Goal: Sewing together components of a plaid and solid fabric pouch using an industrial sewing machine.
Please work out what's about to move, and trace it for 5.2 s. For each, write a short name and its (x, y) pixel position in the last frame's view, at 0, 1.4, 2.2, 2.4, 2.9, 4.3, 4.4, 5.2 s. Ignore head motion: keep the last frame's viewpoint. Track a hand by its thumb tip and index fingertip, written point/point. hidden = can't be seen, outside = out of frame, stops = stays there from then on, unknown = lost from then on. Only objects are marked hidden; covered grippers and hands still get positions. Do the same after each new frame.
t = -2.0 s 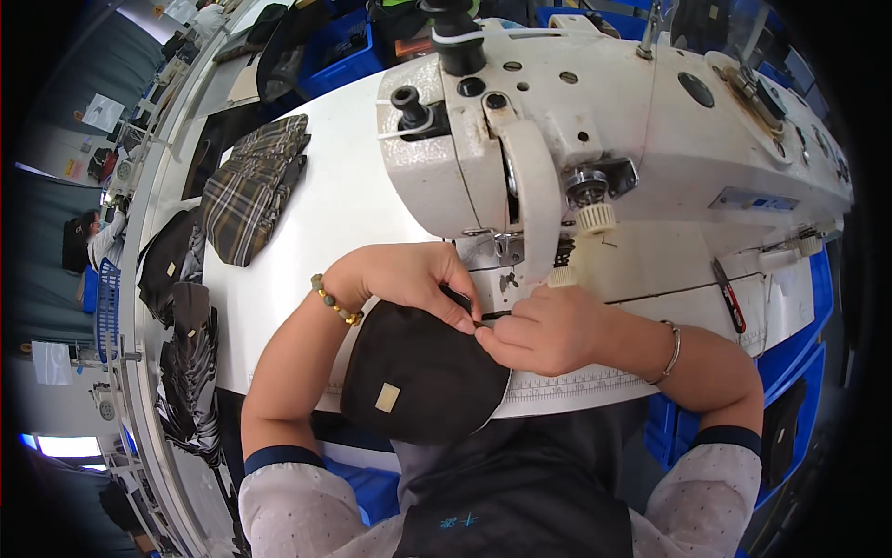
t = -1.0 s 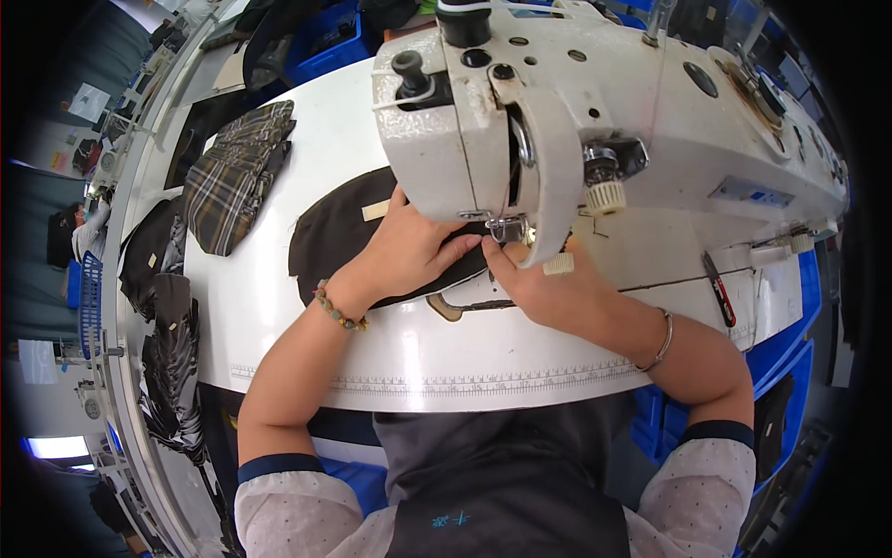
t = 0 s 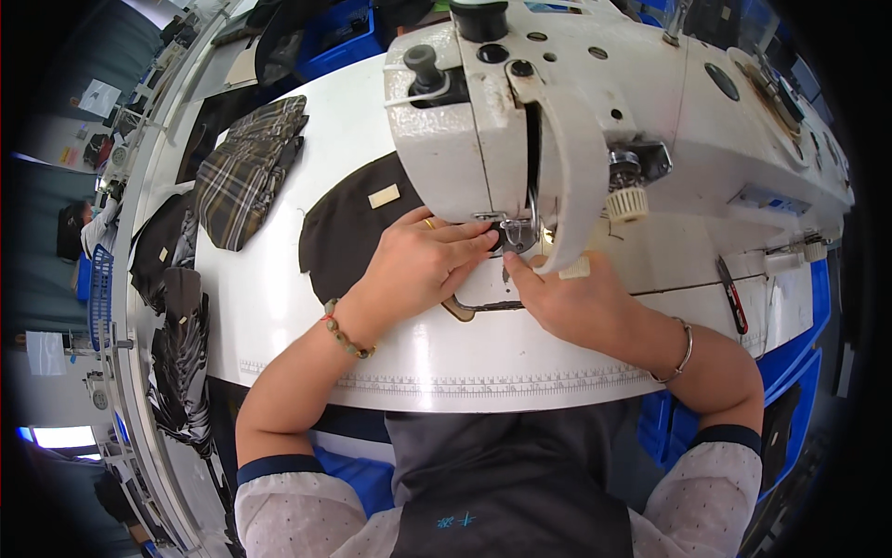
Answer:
black fabric pouch panel with label: (379, 230) (437, 301) (443, 290) (441, 269) (421, 236) (407, 241) (408, 246) (414, 254)
left hand: (477, 257)/(491, 241) (468, 411)/(473, 397) (488, 371)/(513, 331) (488, 346)/(511, 305) (492, 283)/(505, 255) (493, 285)/(494, 259) (496, 288)/(494, 260) (508, 296)/(499, 268)
right hand: (536, 290)/(511, 256) (524, 363)/(535, 357) (516, 400)/(518, 380) (519, 367)/(520, 350) (525, 321)/(522, 299) (536, 295)/(542, 290) (536, 295)/(541, 289) (532, 293)/(533, 286)

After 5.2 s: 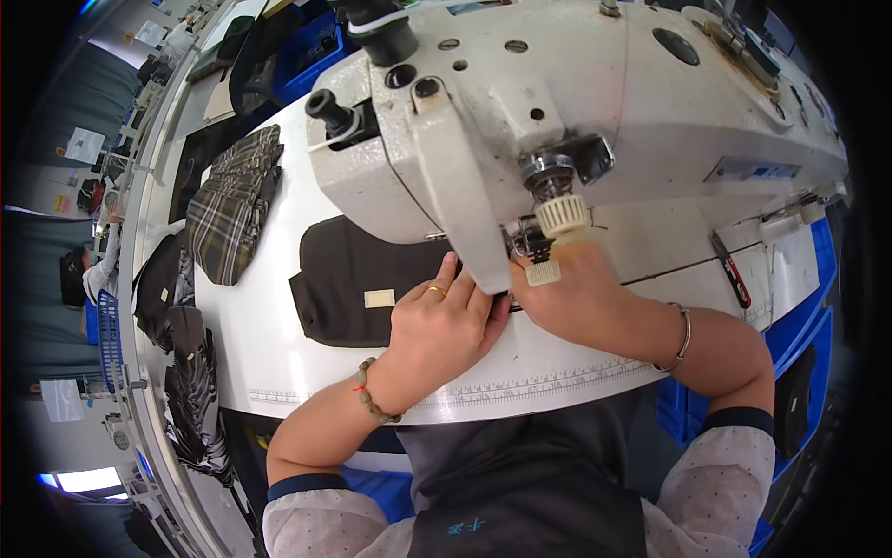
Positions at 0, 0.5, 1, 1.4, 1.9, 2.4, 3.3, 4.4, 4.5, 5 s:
black fabric pouch panel with label: (390, 276) (376, 296) (506, 403) (764, 422) (742, 416) (790, 412) stops
plaid fabric panel: (229, 213) (229, 213) (229, 213) (229, 213) (229, 213) (229, 213) (246, 231) (323, 329) (338, 331) (357, 333)
left hand: (497, 301)/(484, 275) (473, 310)/(468, 291) (470, 416)/(473, 407) (408, 358)/(406, 338) (406, 354)/(403, 342) (440, 369)/(438, 355) (300, 222)/(280, 216) (382, 320)/(360, 302) (435, 328)/(402, 285) (326, 318)/(303, 293)
right hand: (522, 295)/(522, 288) (510, 294)/(502, 280) (551, 394)/(540, 386) (768, 476)/(772, 469) (709, 459)/(744, 444) (699, 340)/(703, 331) (485, 351)/(481, 345) (470, 348)/(443, 277) (471, 348)/(450, 263) (478, 319)/(465, 281)

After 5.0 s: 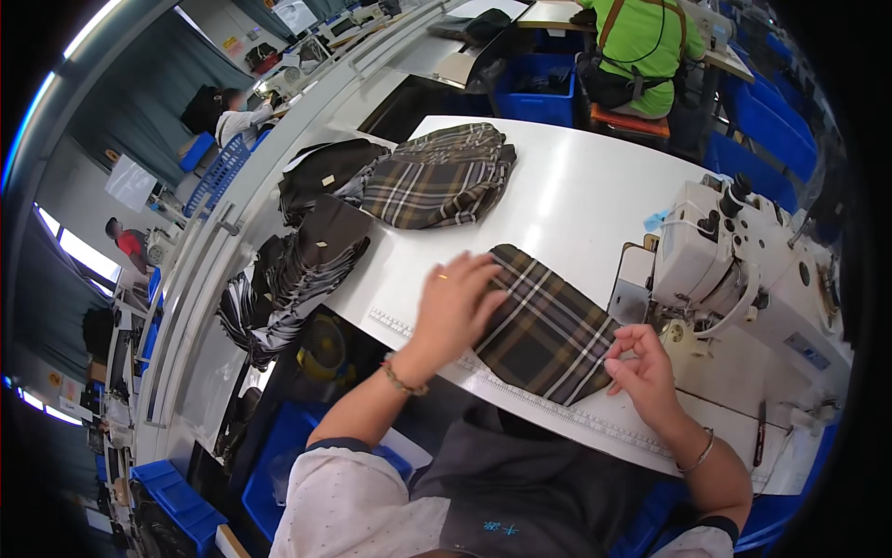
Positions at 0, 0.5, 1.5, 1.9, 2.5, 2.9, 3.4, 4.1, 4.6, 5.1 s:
plaid fabric panel: (541, 324) (532, 326) (584, 374) (600, 366) (593, 356) (595, 348) (610, 405) (628, 425) (641, 352) (629, 358)
black fabric pouch panel with label: (330, 233) (322, 231) (535, 321) (519, 376) (516, 379) (567, 388) (570, 395) (579, 407) (595, 398) (597, 401)
left hand: (498, 299)/(491, 268) (327, 242)/(327, 252) (570, 347)/(580, 288) (540, 358)/(531, 311) (510, 318)/(504, 304) (524, 323)/(520, 312) (565, 346)/(552, 345) (534, 410)/(541, 397) (600, 368)/(596, 358) (599, 377)/(592, 367)
right hand: (606, 368)/(612, 337) (598, 383)/(595, 368) (599, 364)/(613, 333) (594, 373)/(615, 325) (592, 373)/(586, 363) (602, 370)/(590, 352) (594, 388)/(588, 380) (593, 384)/(614, 387) (627, 377)/(635, 371) (628, 382)/(641, 383)

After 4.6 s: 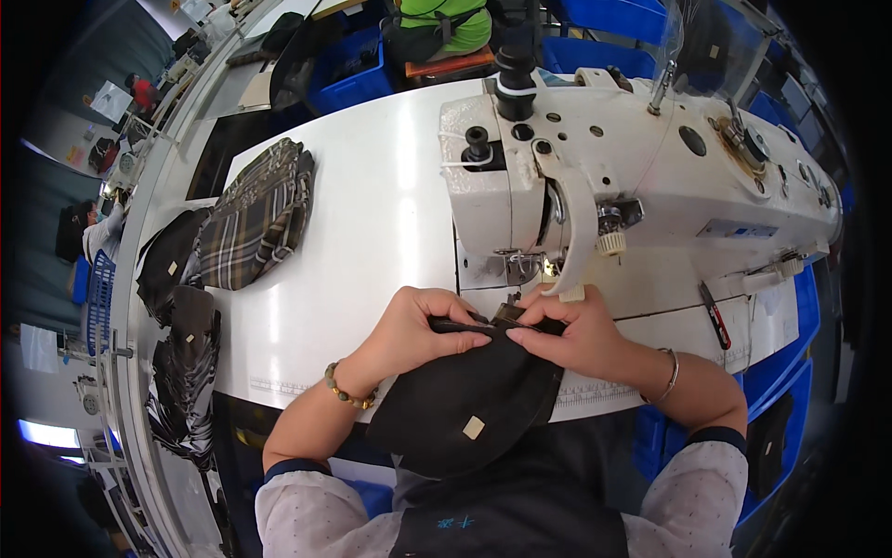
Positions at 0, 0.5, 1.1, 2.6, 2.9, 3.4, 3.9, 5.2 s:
plaid fabric panel: (510, 315) (498, 332) (508, 332) (518, 382) (516, 381) (525, 397) (525, 398) (439, 384)
black fabric pouch panel with label: (467, 398) (473, 404) (478, 406) (443, 398) (441, 397) (453, 397) (457, 398) (422, 327)
left hand: (481, 341)/(473, 333) (484, 353)/(471, 346) (490, 350)/(490, 341) (452, 328)/(447, 322) (449, 322)/(446, 318) (451, 329)/(445, 324) (449, 330)/(445, 323) (485, 259)/(498, 232)
right hand: (516, 339)/(522, 328) (519, 345)/(535, 339) (516, 343)/(528, 338) (504, 349)/(512, 348) (508, 353)/(506, 341) (510, 354)/(522, 352) (508, 346)/(505, 336) (518, 315)/(511, 299)

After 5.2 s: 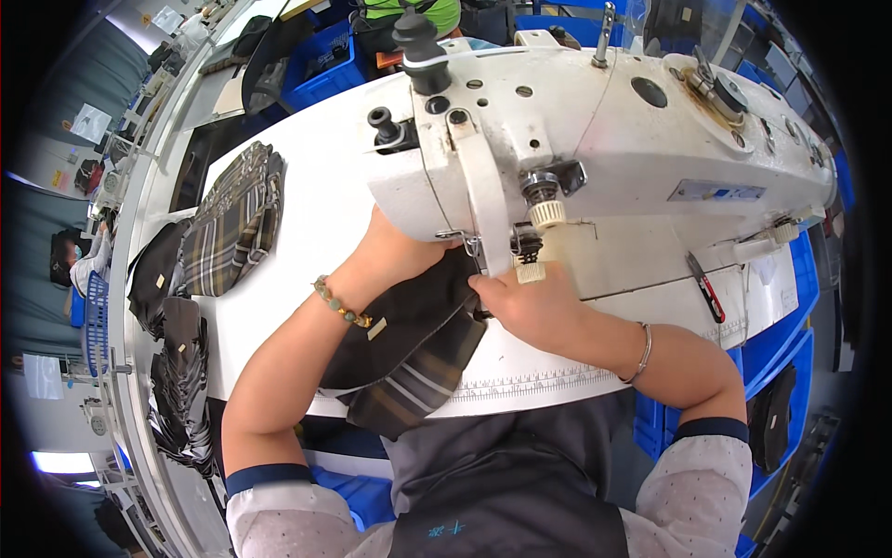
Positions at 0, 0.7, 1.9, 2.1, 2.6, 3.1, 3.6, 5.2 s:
plaid fabric panel: (418, 374) (408, 342) (409, 353) (411, 352) (417, 356) (419, 357) (439, 361) (423, 391)
black fabric pouch panel with label: (397, 318) (381, 283) (357, 274) (355, 270) (356, 274) (355, 281) (367, 289) (379, 296)
left hand: (456, 243)/(466, 215) (443, 219)/(450, 180) (437, 289)/(456, 263) (437, 280)/(457, 260) (449, 287)/(466, 267) (454, 272)/(455, 265) (458, 298)/(475, 273) (440, 313)/(461, 283)
right hand: (496, 298)/(486, 283) (492, 281)/(473, 261) (492, 330)/(468, 305) (497, 320)/(472, 289) (502, 336)/(482, 302) (497, 338)/(481, 303) (499, 339)/(480, 304) (496, 345)/(474, 311)

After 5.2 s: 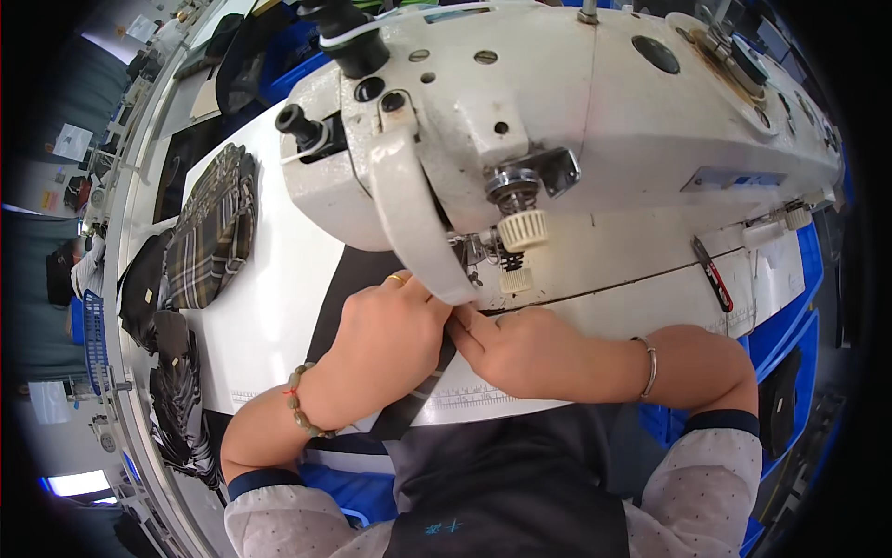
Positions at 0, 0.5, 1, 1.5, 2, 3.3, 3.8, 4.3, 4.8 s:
plaid fabric panel: (413, 398) (425, 405) (428, 389) (445, 408) (446, 404) hidden hidden hidden hidden
black fabric pouch panel with label: (360, 300) (364, 296) (362, 291) (395, 299) (394, 290) (371, 268) (343, 250) (348, 263) (349, 263)
left hand: (425, 314)/(446, 281) (448, 314)/(465, 284) (439, 300)/(453, 267) (445, 358)/(463, 311) (454, 339)/(455, 315) (450, 298)/(459, 275) (432, 301)/(444, 278) (438, 317)/(447, 292) (446, 304)/(455, 276)
right hand: (488, 344)/(463, 310) (485, 355)/(468, 323) (482, 332)/(478, 315) (484, 378)/(483, 351) (489, 375)/(482, 349) (488, 335)/(477, 310) (488, 321)/(473, 293) (480, 355)/(467, 327) (484, 340)/(467, 311)

